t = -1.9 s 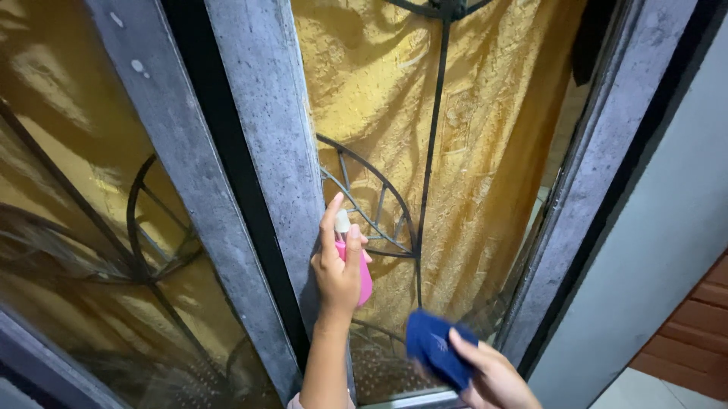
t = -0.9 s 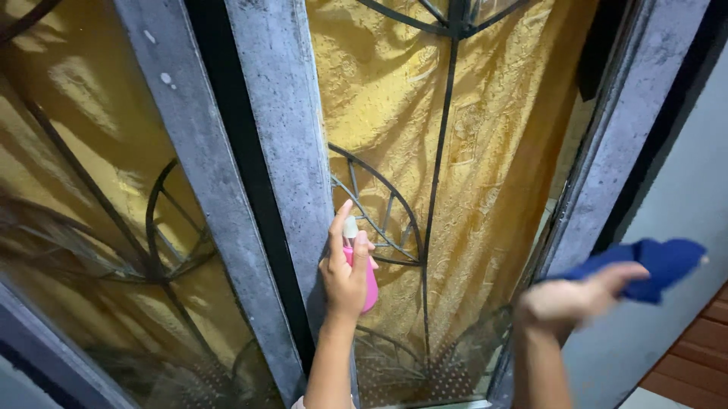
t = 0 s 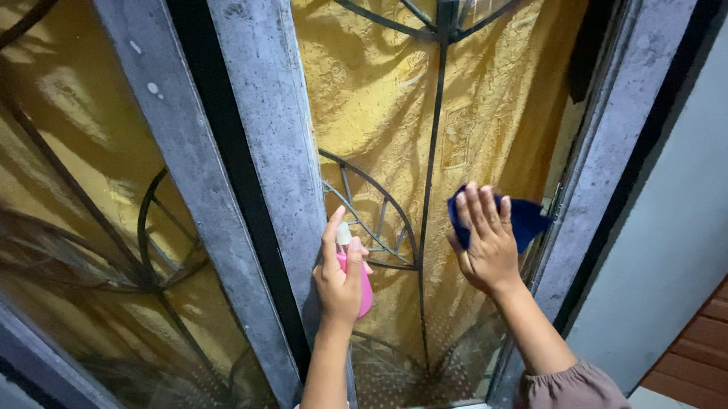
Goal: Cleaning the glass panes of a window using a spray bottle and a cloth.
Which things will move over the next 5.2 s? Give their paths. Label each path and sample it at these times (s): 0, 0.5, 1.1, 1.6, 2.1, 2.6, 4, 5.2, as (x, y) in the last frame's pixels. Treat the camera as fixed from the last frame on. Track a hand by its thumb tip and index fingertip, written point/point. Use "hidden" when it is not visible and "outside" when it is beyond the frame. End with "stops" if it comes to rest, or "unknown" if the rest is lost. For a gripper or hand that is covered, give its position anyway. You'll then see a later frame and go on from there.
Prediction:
blue cloth: (496, 220) (422, 371) (456, 372) (466, 376) (478, 361) (686, 312) (533, 210) (404, 244)
right hand: (450, 231)/(462, 193) (436, 330)/(410, 349) (460, 359)/(449, 361) (473, 347)/(466, 356) (497, 340)/(478, 335) (627, 306)/(630, 287) (513, 232)/(532, 191) (406, 267)/(377, 236)

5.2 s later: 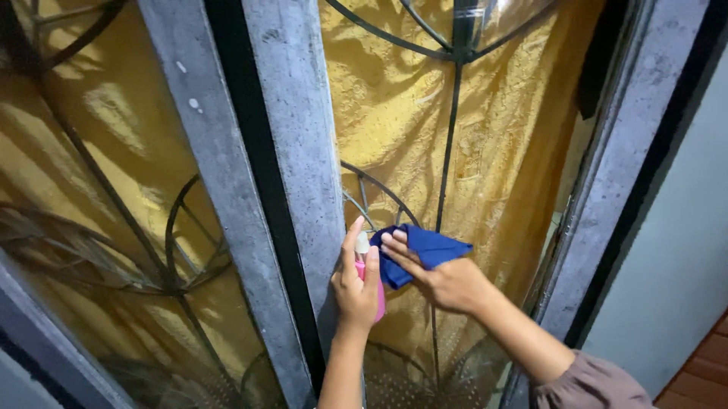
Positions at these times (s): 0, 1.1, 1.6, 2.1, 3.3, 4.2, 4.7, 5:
pink spray bottle: (369, 282) (359, 282) (360, 283) (361, 286) (363, 285) (361, 284) (365, 273) (396, 213)
blue cloth: (414, 253) (368, 195) (546, 83) (482, 285) (593, 20) (554, 112) (495, 193) (463, 223)
left hand: (371, 248)/(355, 221) (369, 260)/(356, 240) (368, 258)/(356, 230) (367, 258)/(353, 230) (372, 260)/(358, 232) (366, 253)/(350, 224) (364, 237)/(347, 209) (397, 178)/(376, 144)
right hand: (415, 276)/(387, 245) (354, 236)/(340, 187) (508, 95)/(511, 73) (448, 284)/(481, 267) (537, 47)/outside (502, 142)/(554, 87) (437, 233)/(497, 172) (413, 291)/(465, 201)

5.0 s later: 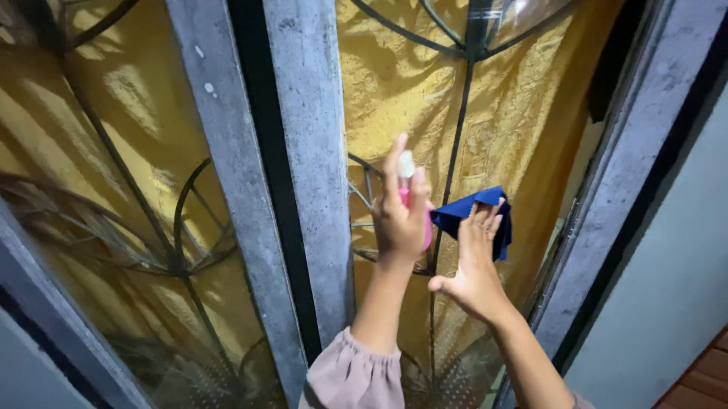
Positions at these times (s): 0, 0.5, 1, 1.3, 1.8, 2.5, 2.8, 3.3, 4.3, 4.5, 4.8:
pink spray bottle: (413, 206) (448, 186) (417, 169) (380, 146) (368, 160) (371, 160) (376, 160) (377, 158) (373, 162) stops
blue cloth: (475, 220) (489, 220) (474, 220) (431, 265) (536, 157) (480, 268) (515, 211) (571, 118) (533, 196) (550, 123) (474, 166)
left hand: (416, 172)/(398, 139) (463, 155)/(445, 119) (432, 124)/(424, 85) (401, 100)/(393, 58) (395, 125)/(387, 79) (398, 128)/(389, 82) (402, 128)/(394, 83) (403, 128)/(393, 82) (401, 130)/(389, 83) stops
right hand: (423, 283)/(478, 200) (417, 299)/(470, 201) (414, 256)/(455, 204) (410, 304)/(406, 259) (494, 200)/(501, 162) (460, 299)/(454, 264) (488, 248)/(487, 215) (541, 138)/(571, 97) (491, 223)/(522, 180) (502, 151)/(543, 99) (429, 209)/(452, 147)

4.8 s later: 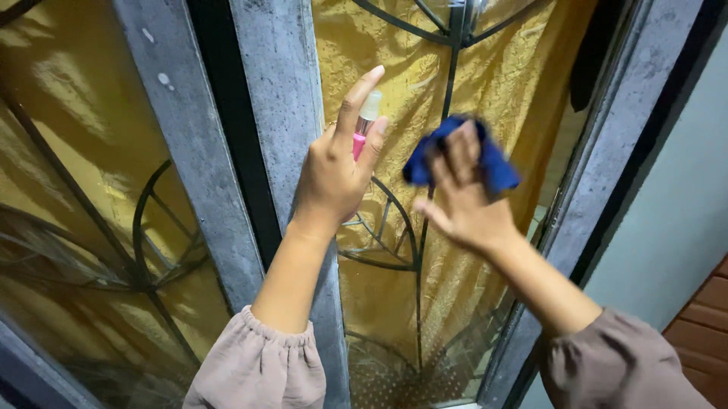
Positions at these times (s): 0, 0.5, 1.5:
blue cloth: (460, 157) (399, 282) (383, 260)
right hand: (415, 203)/(436, 138) (408, 321)/(371, 306) (387, 296)/(353, 276)

